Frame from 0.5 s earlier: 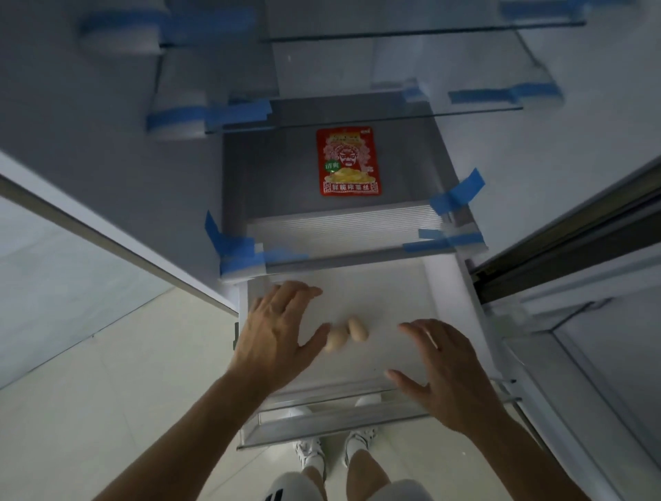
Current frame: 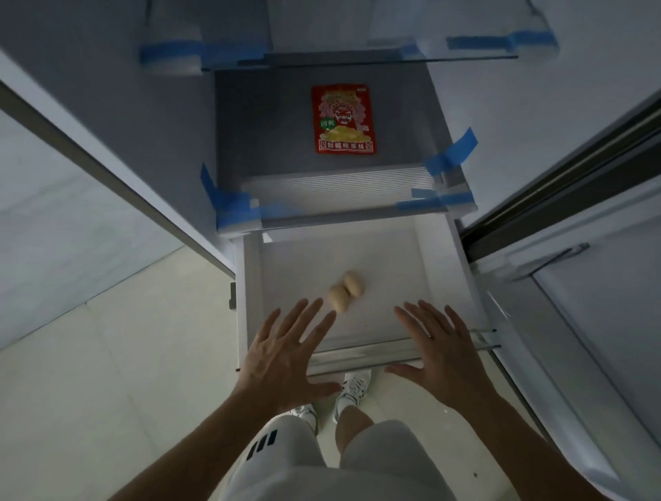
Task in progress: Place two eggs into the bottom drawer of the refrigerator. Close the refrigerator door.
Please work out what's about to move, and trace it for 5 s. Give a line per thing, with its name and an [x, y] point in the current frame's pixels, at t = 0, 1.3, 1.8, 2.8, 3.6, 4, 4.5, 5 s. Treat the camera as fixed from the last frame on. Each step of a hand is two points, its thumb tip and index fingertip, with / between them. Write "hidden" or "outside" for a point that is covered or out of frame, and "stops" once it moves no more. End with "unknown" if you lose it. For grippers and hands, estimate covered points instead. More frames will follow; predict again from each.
clear plastic refrigerator drawer: [359, 289] [346, 230] [342, 196] [346, 184] hidden hidden hidden hidden
left hand: [344, 384]/[330, 313] [317, 282]/[303, 230] [313, 240]/[309, 192] [339, 212]/[337, 160] unknown
right hand: [383, 366]/[398, 312] [374, 272]/[395, 224] [358, 235]/[365, 190] [367, 214]/[375, 164] unknown

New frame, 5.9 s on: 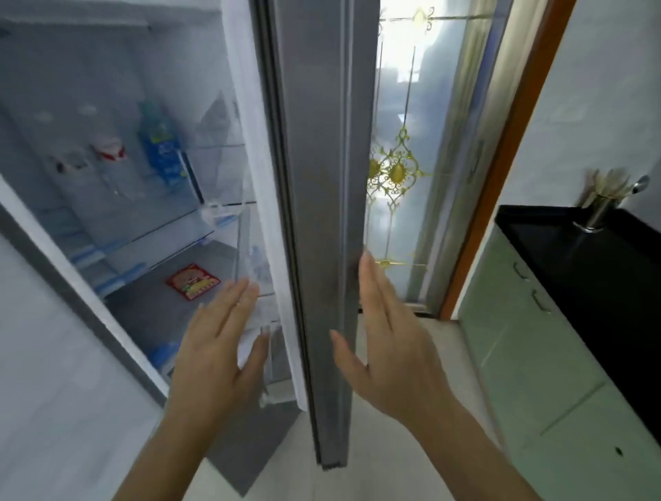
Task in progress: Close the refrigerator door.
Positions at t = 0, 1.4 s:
gray refrigerator door with white inner shelves: [315, 227] [172, 175]
left hand: [266, 332]/[253, 287] [120, 303]/[75, 255]
right hand: [336, 326]/[368, 256] [143, 265]/[132, 218]

